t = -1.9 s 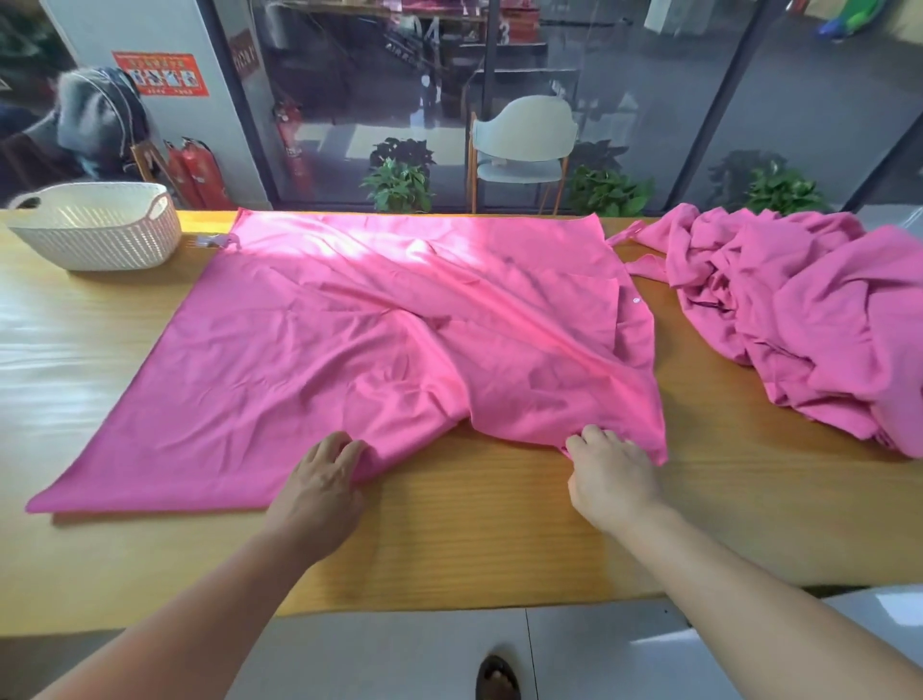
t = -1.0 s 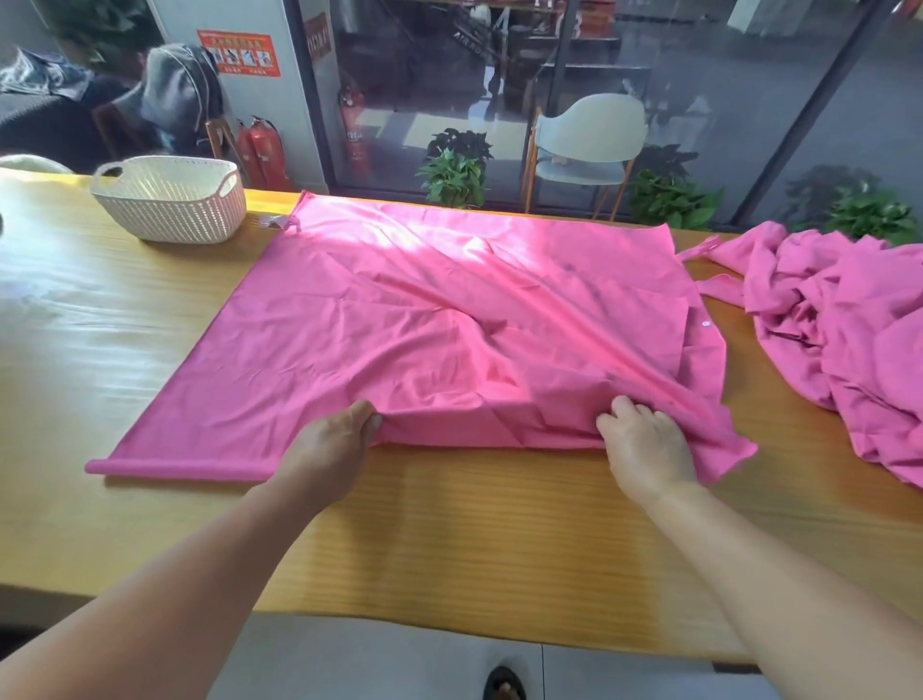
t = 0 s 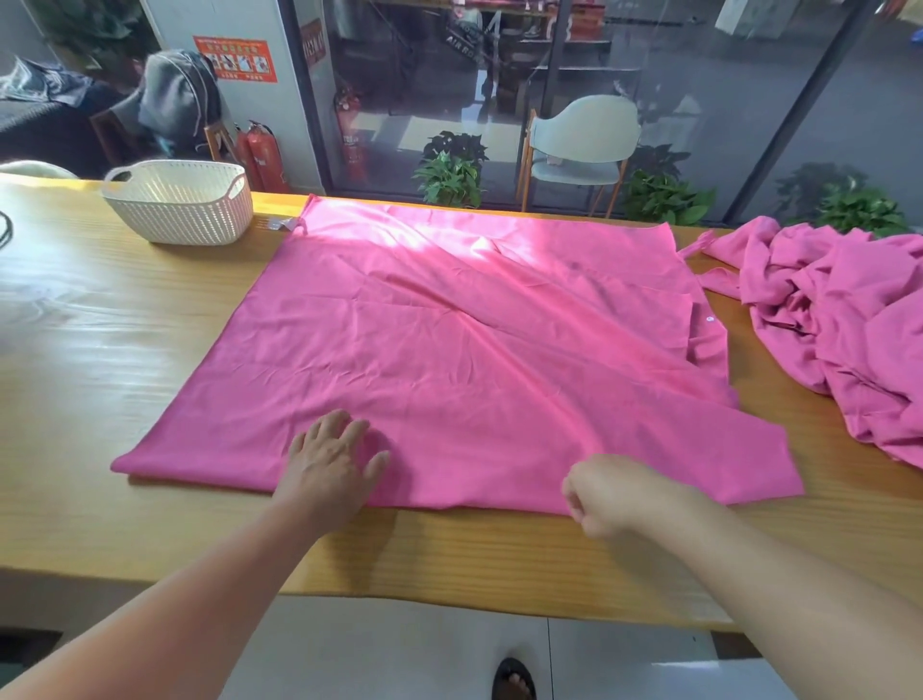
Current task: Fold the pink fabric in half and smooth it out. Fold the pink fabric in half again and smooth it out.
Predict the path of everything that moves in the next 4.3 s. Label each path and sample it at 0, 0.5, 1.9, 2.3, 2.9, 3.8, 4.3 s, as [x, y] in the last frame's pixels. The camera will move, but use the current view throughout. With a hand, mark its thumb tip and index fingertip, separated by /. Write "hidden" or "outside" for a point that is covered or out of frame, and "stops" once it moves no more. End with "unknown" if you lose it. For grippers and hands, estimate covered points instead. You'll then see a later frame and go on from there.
flat pink fabric with white tag: [469, 346] [459, 338] [459, 338] [496, 329] [516, 340] [530, 330] [491, 326]
left hand: [387, 448]/[368, 412] [419, 448]/[379, 396] [649, 287]/[654, 272] [636, 263]/[635, 266] [557, 222]/[555, 229] [561, 219]/[553, 224] [484, 213]/[489, 222]
right hand: [589, 503]/[578, 515] [503, 466]/[516, 414] [709, 308]/[699, 309] [678, 243]/[679, 247] [663, 227]/[662, 230] [622, 223]/[612, 221] [608, 235]/[600, 229]

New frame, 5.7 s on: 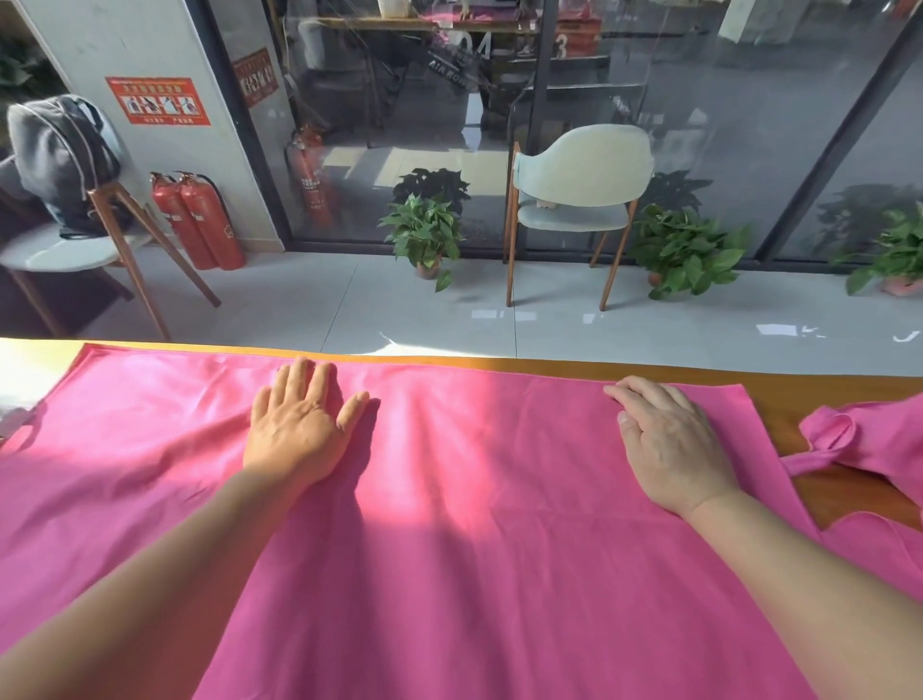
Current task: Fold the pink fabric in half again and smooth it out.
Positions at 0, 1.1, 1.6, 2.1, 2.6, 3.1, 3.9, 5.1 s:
flat pink fabric with white tag: [411, 577] [372, 569] [318, 574] [310, 571] [289, 565] [323, 566] [335, 556] [428, 573]
left hand: [362, 393]/[330, 366] [303, 358]/[314, 345] [224, 350]/[229, 359] [266, 358]/[264, 359] [242, 390]/[227, 363] [95, 352]/[98, 347] [74, 345]/[92, 350] [306, 388]/[273, 347]
right hand: [626, 413]/[608, 391] [430, 397]/[424, 355] [309, 419]/[316, 372] [310, 419]/[317, 372] [299, 427]/[317, 372] [297, 427]/[318, 372] [294, 430]/[313, 369] [342, 395]/[350, 350]

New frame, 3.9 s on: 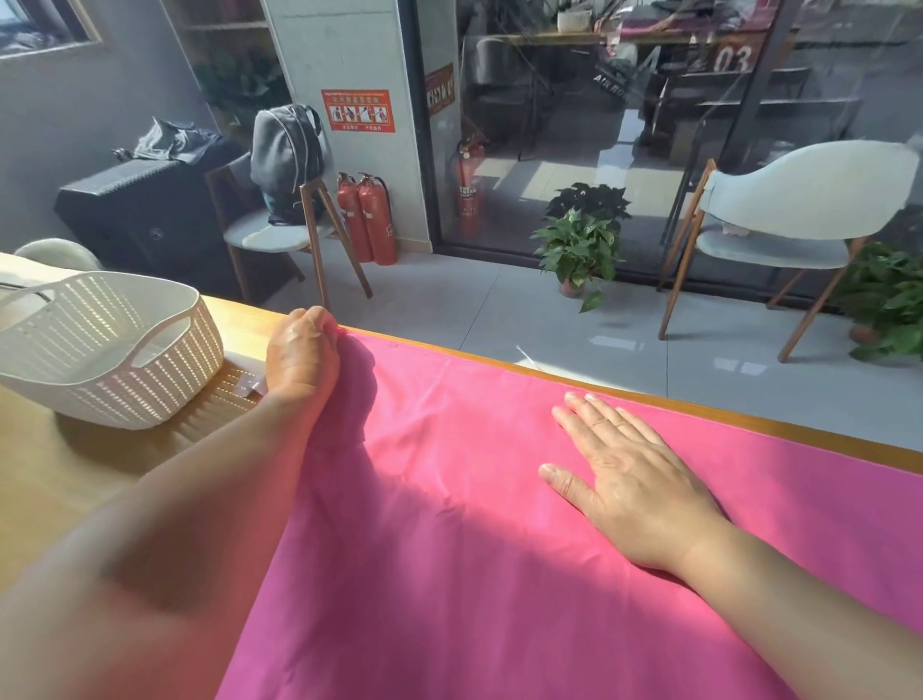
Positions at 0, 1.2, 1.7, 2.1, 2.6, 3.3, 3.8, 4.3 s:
flat pink fabric with white tag: [505, 592] [579, 633] [579, 633] [579, 633] [579, 633] [589, 602] [613, 637] [638, 664]
left hand: [323, 325]/[333, 332] [562, 417]/[521, 362] outside/[844, 454] outside outside unknown
right hand: [550, 464]/[556, 393] [609, 435]/[611, 380] outside outside outside unknown

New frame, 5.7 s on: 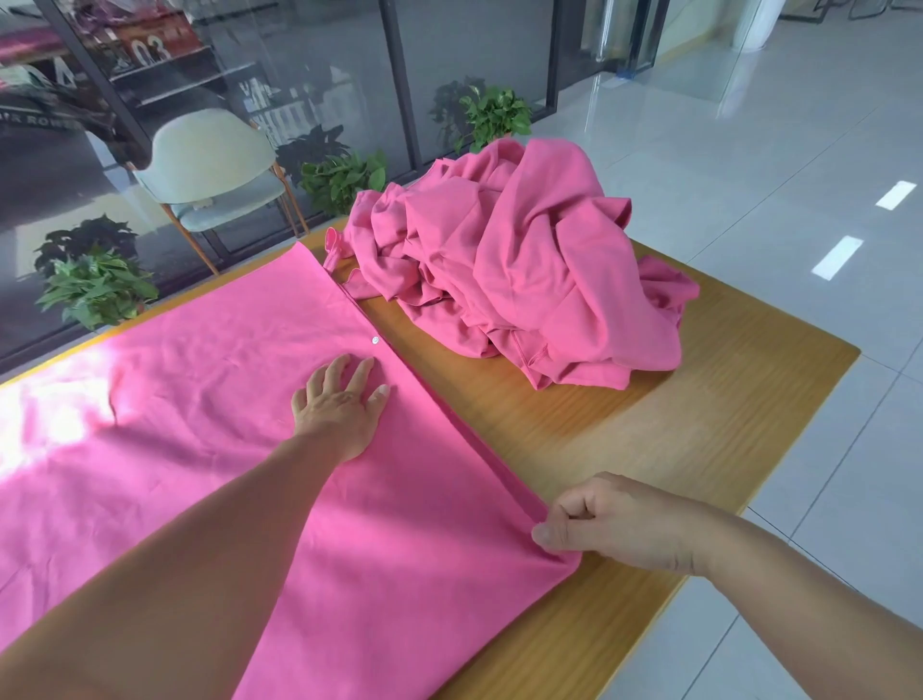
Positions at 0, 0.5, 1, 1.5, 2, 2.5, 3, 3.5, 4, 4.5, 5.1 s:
flat pink fabric with white tag: [195, 483] [209, 487] [185, 550] stops
left hand: [383, 383]/[368, 358] [393, 385]/[364, 356] [381, 385]/[361, 351] [339, 460]/[312, 419] [295, 577]/[238, 525] [272, 567]/[231, 521] outside outside outside outside outside
right hand: [529, 527]/[585, 546] [557, 506]/[578, 526] [422, 497]/[406, 455] [459, 505]/[475, 436] [404, 495]/[425, 429] [375, 491]/[391, 428] [249, 686]/[250, 593] outside outside outside outside

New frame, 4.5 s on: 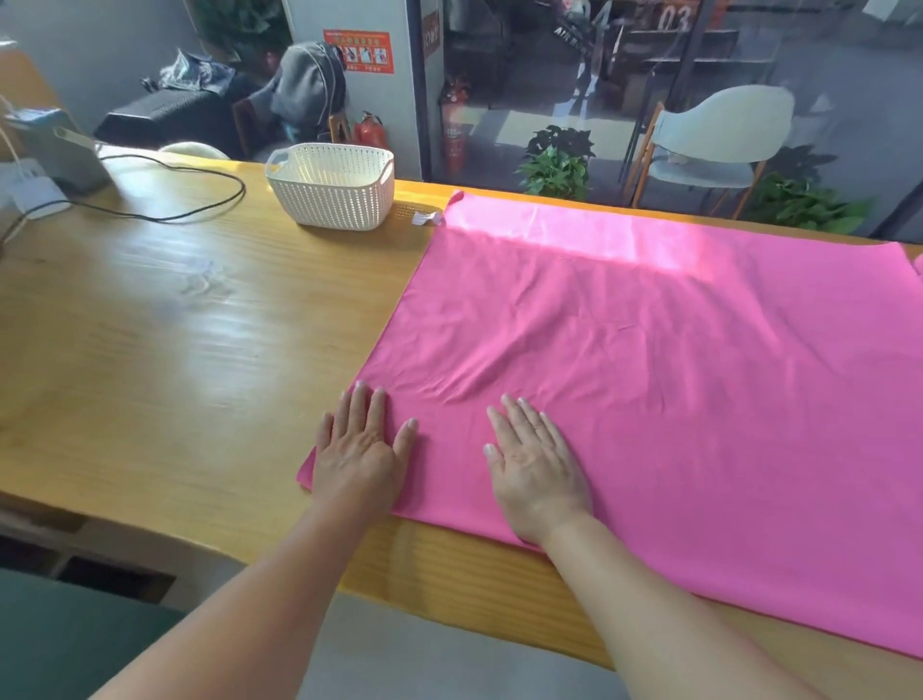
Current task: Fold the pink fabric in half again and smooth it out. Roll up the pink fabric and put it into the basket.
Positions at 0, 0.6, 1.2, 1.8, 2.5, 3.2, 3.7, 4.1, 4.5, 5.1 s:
flat pink fabric with white tag: [649, 382] [649, 382] [628, 381] [634, 371] [621, 348] [612, 352] [611, 356] [608, 350] [610, 403] [613, 456]
left hand: [407, 418]/[370, 383] [436, 374]/[413, 341] [644, 585]/[648, 554] [643, 462]/[630, 468] [644, 235]/[636, 246] [621, 205]/[612, 212] [620, 205]/[613, 199] [643, 254]/[633, 231] [655, 306]/[635, 278] [639, 367]/[619, 333]
right hand: [489, 440]/[494, 395] [485, 438]/[493, 391] [687, 583]/[695, 577] [801, 513]/[790, 522] [778, 257]/[777, 267] [698, 221]/[704, 230] [697, 214]/[705, 214] [661, 251]/[658, 231] [670, 306]/[667, 280] [679, 371]/[672, 339]

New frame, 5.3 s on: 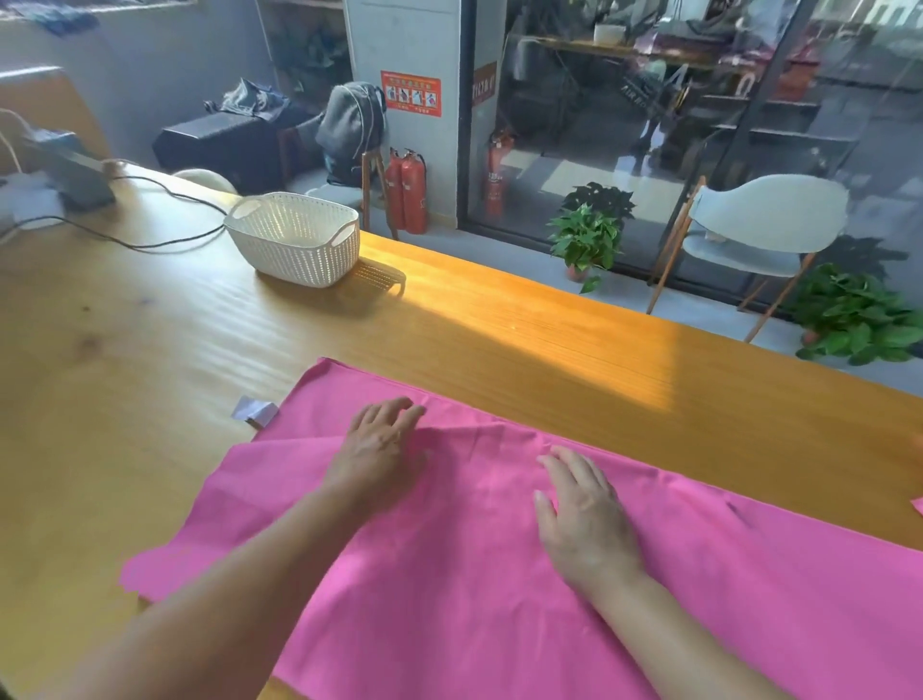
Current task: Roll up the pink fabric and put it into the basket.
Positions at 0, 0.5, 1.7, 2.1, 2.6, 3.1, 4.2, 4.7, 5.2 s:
flat pink fabric with white tag: [526, 570] [439, 532] [356, 497] [351, 500] [358, 504] [372, 495] [351, 501] stops
left hand: [430, 444]/[425, 402] [307, 425]/[301, 427] [298, 389]/[287, 401] [301, 379]/[300, 379] [316, 363]/[302, 346] [315, 359]/[311, 359] [195, 474]/[172, 497] [185, 488]/[164, 511] [161, 501]/[156, 519]
right hand: [536, 486]/[537, 448] [392, 484]/[417, 478] [315, 376]/[334, 381] [320, 374]/[319, 368] [333, 347]/[339, 355] [360, 377]/[374, 386] [311, 356]/[325, 356] [307, 358]/[321, 361] [304, 349]/[312, 350]

